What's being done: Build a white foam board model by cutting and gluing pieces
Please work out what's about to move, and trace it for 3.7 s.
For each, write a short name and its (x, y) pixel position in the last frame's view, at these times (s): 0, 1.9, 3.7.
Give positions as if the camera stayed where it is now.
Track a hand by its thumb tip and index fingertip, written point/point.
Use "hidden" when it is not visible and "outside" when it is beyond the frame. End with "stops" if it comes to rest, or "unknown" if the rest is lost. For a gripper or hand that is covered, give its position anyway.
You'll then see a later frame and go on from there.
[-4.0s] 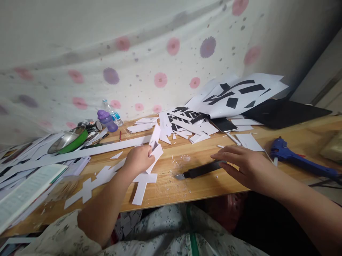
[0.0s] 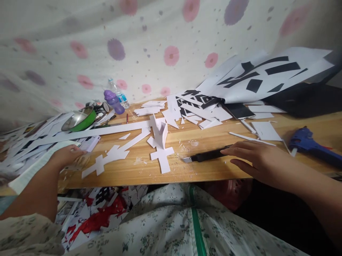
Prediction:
left hand: (87, 151)/(78, 156) (82, 148)/(74, 148) (121, 224)/(112, 222)
right hand: (235, 157)/(222, 154) (232, 159)/(217, 160) (116, 240)/(120, 227)

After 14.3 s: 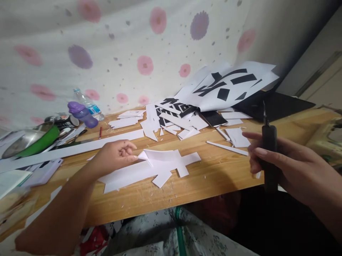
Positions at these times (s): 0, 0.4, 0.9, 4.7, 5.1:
black utility knife: hidden (225, 148) (211, 154) (203, 157) (203, 157)
blue hot glue gun: (266, 148) (266, 148) (266, 148) hidden (209, 136)
left hand: (138, 157)/(136, 152) (144, 167)/(149, 148) (135, 163)/(140, 148) (133, 159)/(136, 155) (133, 159)/(136, 160)

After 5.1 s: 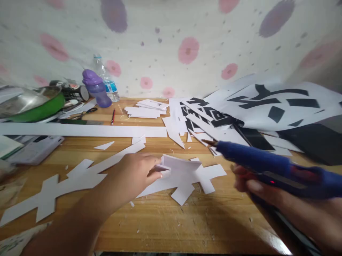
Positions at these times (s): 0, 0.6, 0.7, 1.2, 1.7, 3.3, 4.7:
white foam board model with raised walls: (177, 174) (171, 177) (171, 177) (171, 177) (171, 177) (182, 178) (179, 180)
blue hot glue gun: (275, 171) (210, 172) (208, 174) (207, 172) (207, 172) hidden (314, 185)
left hand: (161, 170)/(162, 170) (162, 171)/(162, 168) (161, 171)/(162, 168) (160, 171)/(164, 166) (161, 171)/(163, 166) (161, 176)/(162, 169) (167, 174)/(171, 155)
right hand: (234, 182)/(225, 168) (190, 179)/(191, 178) (189, 178)/(190, 177) (190, 177)/(191, 180) (189, 178)/(190, 178) unknown

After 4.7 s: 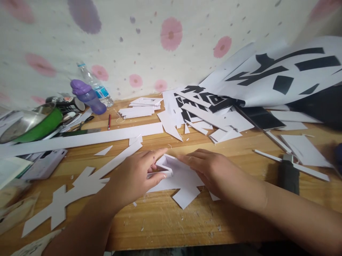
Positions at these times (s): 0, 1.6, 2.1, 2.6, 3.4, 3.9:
white foam board model with raised walls: (176, 175) (178, 177) (178, 176) (178, 176) (182, 168) (253, 201)
left hand: (163, 171)/(166, 151) (166, 173)/(168, 152) (164, 173)/(165, 153) (163, 174)/(166, 153) (151, 170)/(161, 156) (201, 178)/(235, 201)

